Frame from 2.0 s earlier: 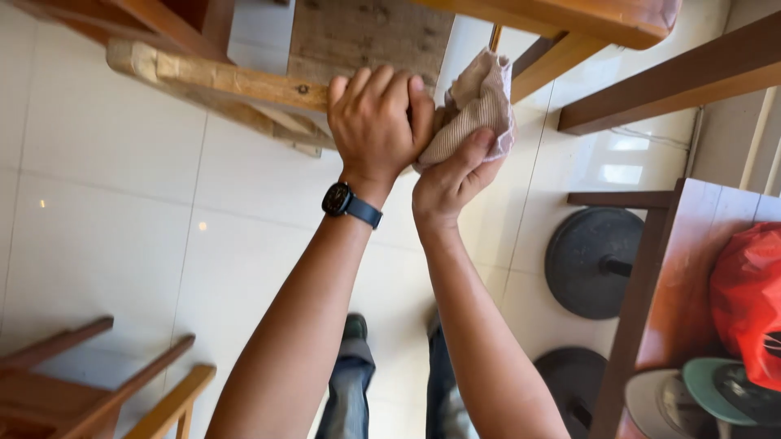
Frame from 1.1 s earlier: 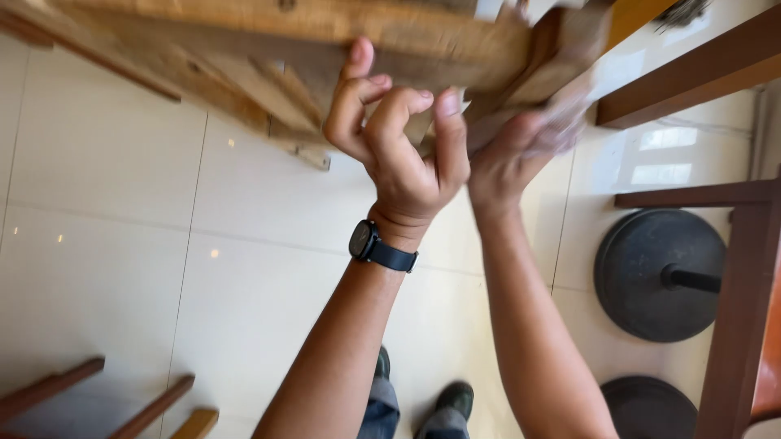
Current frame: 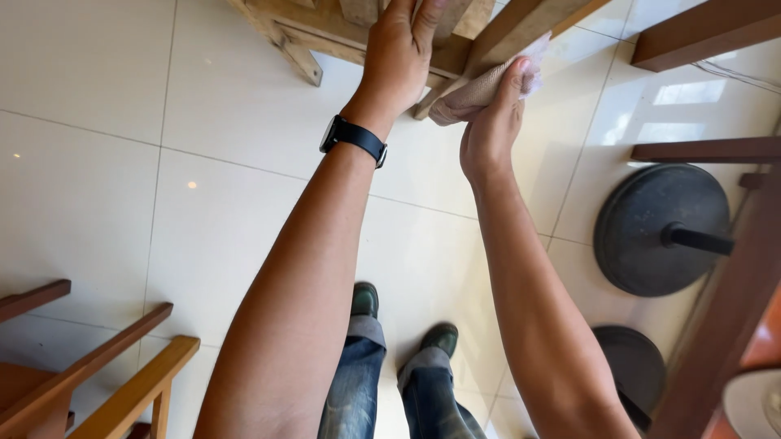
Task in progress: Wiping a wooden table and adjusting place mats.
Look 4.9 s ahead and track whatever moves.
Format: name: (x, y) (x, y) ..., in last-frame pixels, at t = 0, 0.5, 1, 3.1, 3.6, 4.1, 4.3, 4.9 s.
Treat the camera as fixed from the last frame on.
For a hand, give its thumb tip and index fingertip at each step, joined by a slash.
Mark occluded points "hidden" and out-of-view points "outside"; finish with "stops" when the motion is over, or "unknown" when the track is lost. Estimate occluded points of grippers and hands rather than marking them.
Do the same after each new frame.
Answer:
pale pink cloth: (486, 88) (426, 140) (336, 104) (402, 106) (448, 145) (388, 155) (337, 194) (427, 298)
left hand: (441, 4)/outside (394, 130)/(429, 114) (326, 90)/(327, 66) (423, 138)/(404, 97) (462, 172)/(454, 131) (388, 169)/(386, 136) (300, 210)/(319, 163) (328, 287)/(361, 232)
right hand: (525, 69)/(494, 53) (475, 136)/(480, 123) outside unknown

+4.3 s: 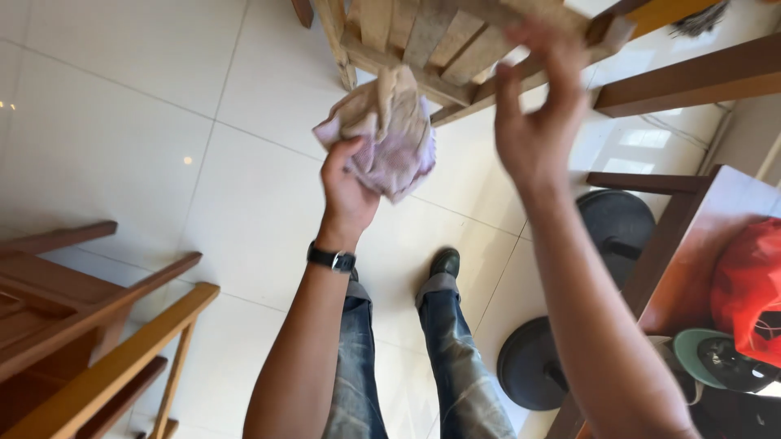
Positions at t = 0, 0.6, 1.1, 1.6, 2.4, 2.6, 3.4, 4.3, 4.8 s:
pale pink cloth: (383, 134) (452, 197) (603, 155) (574, 113) (590, 185) (491, 189) (481, 58) outside outside
left hand: (357, 141)/(370, 110) (391, 175)/(408, 152) (560, 153)/(551, 134) (468, 32)/(473, 36) (417, 128)/(409, 124) (439, 148)/(467, 175) (502, 60)/(482, 50) outside outside
right hand: (500, 71)/(505, 43) (520, 188)/(530, 175) (603, 190)/(630, 147) (531, 101)/(555, 68) (588, 198)/(615, 168) (525, 188)/(516, 165) (510, 60)/(509, 60) (510, 17)/(505, 14) outside

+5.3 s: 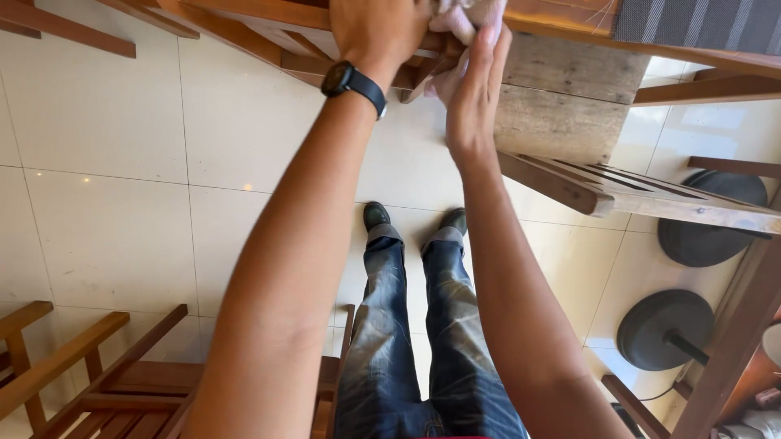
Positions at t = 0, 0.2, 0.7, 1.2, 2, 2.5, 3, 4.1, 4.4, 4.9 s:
pale pink cloth: (461, 30) (463, 43) (473, 48) (397, 34) (309, 31) outside (351, 40) (362, 15) outside outside
right hand: (487, 41)/(468, 22) (487, 50)/(464, 32) (422, 88)/(415, 54) (349, 93)/(339, 3) (290, 67)/(263, 10) (312, 20)/outside (329, 44)/(342, 37) (380, 36)/(375, 11) (387, 27)/outside outside

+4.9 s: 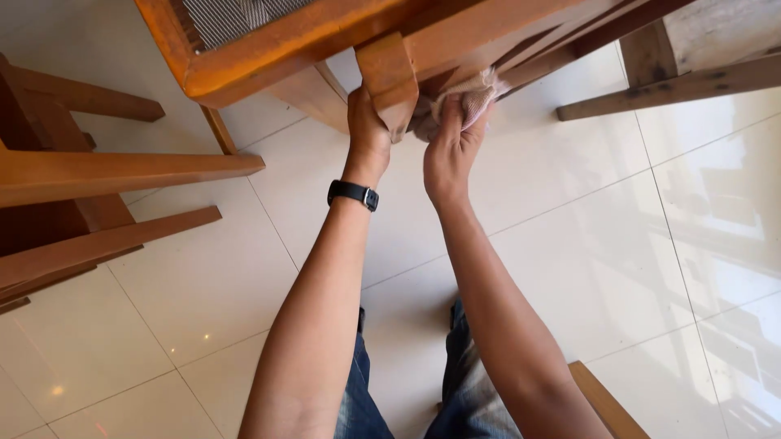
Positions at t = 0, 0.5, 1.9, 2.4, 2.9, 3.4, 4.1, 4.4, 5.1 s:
pale pink cloth: (459, 102) (438, 106) (513, 86) (519, 76) (484, 99) (454, 276) outside outside outside
left hand: (376, 76)/(399, 79) (379, 129)/(387, 126) (441, 109)/(422, 110) (417, 73)/(382, 54) (458, 78)/(437, 63) (439, 262)/(437, 244) outside unknown
right hand: (457, 96)/(455, 85) (483, 81)/(449, 74) (517, 58)/(518, 55) (524, 66)/(522, 65) (458, 105)/(451, 108) (485, 297)/(477, 275) outside outside outside

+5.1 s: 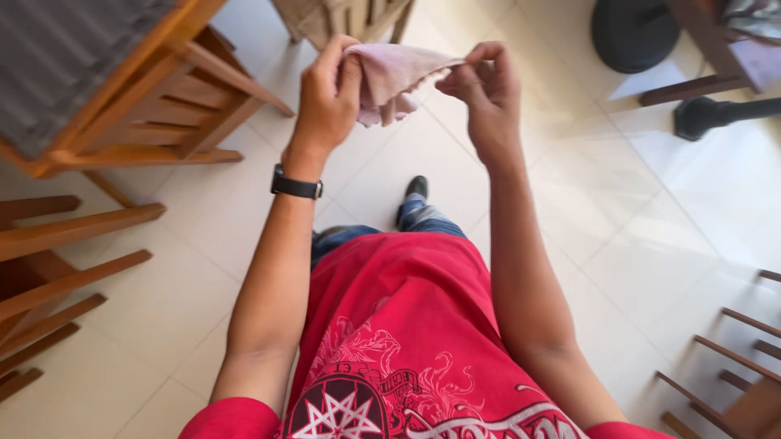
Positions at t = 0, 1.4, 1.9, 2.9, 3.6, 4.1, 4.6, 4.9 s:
pale pink cloth: (393, 79) (388, 94) (360, 91) (326, 80) (226, 122) (249, 88) (256, 84) (184, 76)
weathered pale wooden chair: (348, 18) (390, 65) (374, 58) (355, 16) stops
varnished brown slatted chair: (177, 107) (177, 107) (177, 107) (177, 107) (208, 162) (218, 154) (217, 150) (189, 157)
left hand: (353, 46)/(359, 44) (340, 92)/(345, 96) (317, 89)/(319, 92) (300, 69)/(294, 93) (158, 151)/(162, 153) (137, 179)/(138, 198) (155, 182)/(149, 193) (116, 110)/(131, 106)
right hand: (461, 60)/(468, 52) (445, 7)/(456, 13) (423, 4)/(445, 2) (397, 30)/(422, 16) (242, 128)/(236, 114) (238, 119)/(247, 99) (262, 102)/(270, 79) (191, 96)/(202, 61)

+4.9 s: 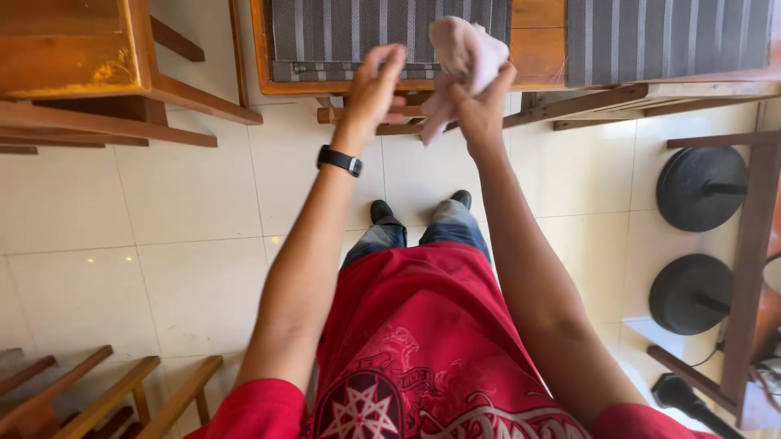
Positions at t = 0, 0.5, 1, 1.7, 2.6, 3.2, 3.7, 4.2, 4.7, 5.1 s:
pale pink cloth: (464, 63) (534, 31) (511, 45) (635, 38) stops
gray striped placemat: (384, 27) (384, 27) (384, 27) (384, 27) (384, 27) outside (475, 12) (505, 18) (492, 33) (457, 39)
left hand: (397, 57)/(397, 54) (549, 20)/(540, 14) (506, 22)/(499, 20) outside (448, 10)/outside (433, 22)/(428, 14) (371, 46)/(360, 68) (433, 71)/(428, 86) (382, 52)/(384, 50) (308, 50)/(299, 49)
right hand: (459, 87)/(489, 63) (568, 40)/(589, 17) (580, 10)/outside (432, 29)/(433, 18) (506, 28)/(555, 12) (515, 30)/(515, 17) (535, 50)/(523, 29) (548, 49)/(535, 34) (565, 38)/(553, 22) (525, 42)/(515, 21)

